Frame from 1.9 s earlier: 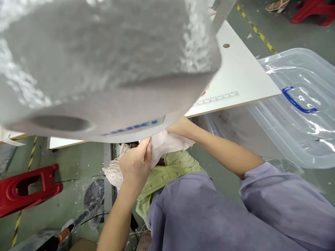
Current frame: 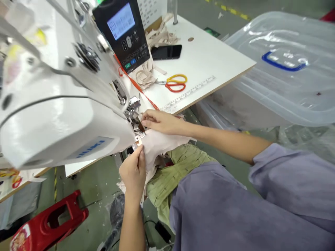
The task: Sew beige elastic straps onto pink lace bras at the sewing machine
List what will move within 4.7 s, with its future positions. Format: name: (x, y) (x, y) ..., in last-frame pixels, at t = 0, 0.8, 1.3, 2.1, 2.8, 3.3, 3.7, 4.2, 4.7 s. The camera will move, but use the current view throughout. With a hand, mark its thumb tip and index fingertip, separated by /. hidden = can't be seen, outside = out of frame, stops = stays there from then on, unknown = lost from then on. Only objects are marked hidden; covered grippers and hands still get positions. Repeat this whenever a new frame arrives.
pink lace bra with beige strap: (157, 145) (164, 167) (177, 170) (191, 171) (182, 178) (177, 207) (176, 193) (173, 180) (172, 172)
left hand: (141, 153)/(143, 147) (157, 174)/(161, 173) (172, 202)/(175, 209) (192, 165)/(189, 170) (166, 170)/(160, 157) (173, 188)/(171, 200) (167, 174)/(169, 183) (164, 167)/(162, 179) (164, 168)/(161, 177)
right hand: (144, 123)/(145, 125) (174, 184)/(172, 189) (188, 161)/(181, 151) (168, 123)/(165, 123) (167, 156)/(166, 155) (182, 118)/(189, 117) (163, 163)/(164, 170) (165, 148)/(166, 149) (160, 166)/(158, 168)

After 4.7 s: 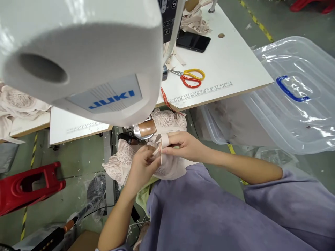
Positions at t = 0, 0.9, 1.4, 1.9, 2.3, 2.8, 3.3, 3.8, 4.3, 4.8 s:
pink lace bra with beige strap: (170, 160) (156, 148) (156, 147) (157, 144) (158, 145) (160, 139) (161, 139) (159, 138) (161, 135) (165, 134)
left hand: (162, 155)/(157, 163) (142, 138)/(147, 131) (144, 137)/(149, 129) (143, 132)/(149, 129) (144, 132)/(149, 129) (142, 135)/(147, 129) (142, 137)/(147, 131) (139, 139)/(136, 129) (160, 139)/(151, 123) (157, 136)/(151, 121)
right hand: (161, 151)/(157, 153) (146, 108)/(147, 107) (142, 109)/(145, 108) (141, 109)/(145, 108) (143, 108)/(147, 107) (144, 106)/(144, 105) (144, 107)/(142, 104) (145, 107)/(145, 105) (145, 107)/(146, 108) (146, 105)/(144, 104)

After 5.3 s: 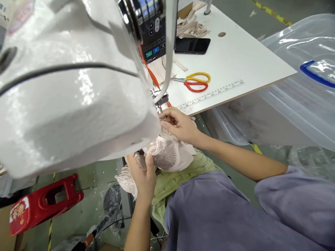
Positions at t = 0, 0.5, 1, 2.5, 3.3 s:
pink lace bra with beige strap: (170, 152) (166, 155) (165, 156) (158, 168) hidden
left hand: (149, 154)/(138, 144) (154, 152)/(143, 147) (148, 157)/(137, 151) (125, 169)/(129, 172) unknown
right hand: (161, 123)/(160, 120) (167, 150)/(165, 138) (172, 153)/(167, 139) (174, 166)/(175, 164) unknown

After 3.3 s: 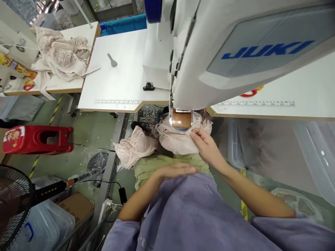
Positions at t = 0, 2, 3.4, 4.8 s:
pink lace bra with beige strap: hidden (175, 142) (179, 141) (192, 138)

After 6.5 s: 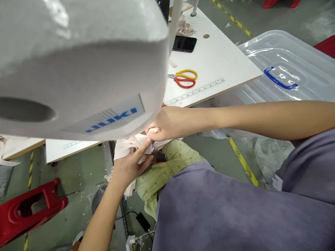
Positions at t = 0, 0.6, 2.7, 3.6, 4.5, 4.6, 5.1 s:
pink lace bra with beige strap: (137, 146) (136, 145) (139, 149) (167, 152) (162, 149) (161, 150) (161, 147)
left hand: (147, 156)/(147, 141) (151, 153)/(148, 136) (150, 150)/(140, 133) unknown

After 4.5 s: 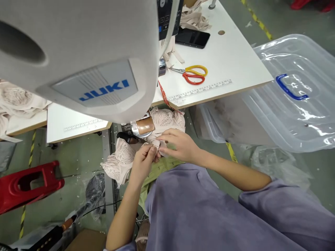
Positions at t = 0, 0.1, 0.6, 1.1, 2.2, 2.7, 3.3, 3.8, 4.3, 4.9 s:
pink lace bra with beige strap: (157, 140) (156, 141) (156, 139) (157, 142) (150, 148) (148, 147) (149, 146) (159, 142) (154, 164) (141, 135)
red and yellow scissors: (192, 74) (192, 74) (192, 74) (188, 72) (176, 157) (160, 159) (179, 104) (180, 90) (182, 70) hidden
left hand: (156, 146)/(159, 157) (155, 146)/(158, 157) (154, 145)/(155, 153) (150, 144)/(150, 151) (142, 149)/(147, 155) (142, 149)/(145, 158) (138, 148)/(141, 156) (145, 156)/(144, 147) (182, 193)/(153, 144) (155, 149)/(145, 129)
right hand: (161, 147)/(158, 139) (158, 148)/(154, 141) (157, 147)/(155, 148) (192, 73)/(192, 68) (181, 162)/(174, 150) (166, 161)/(160, 151) (186, 108)/(184, 99) (166, 131)/(170, 132) (153, 139)/(151, 144) (145, 107)/(146, 109)

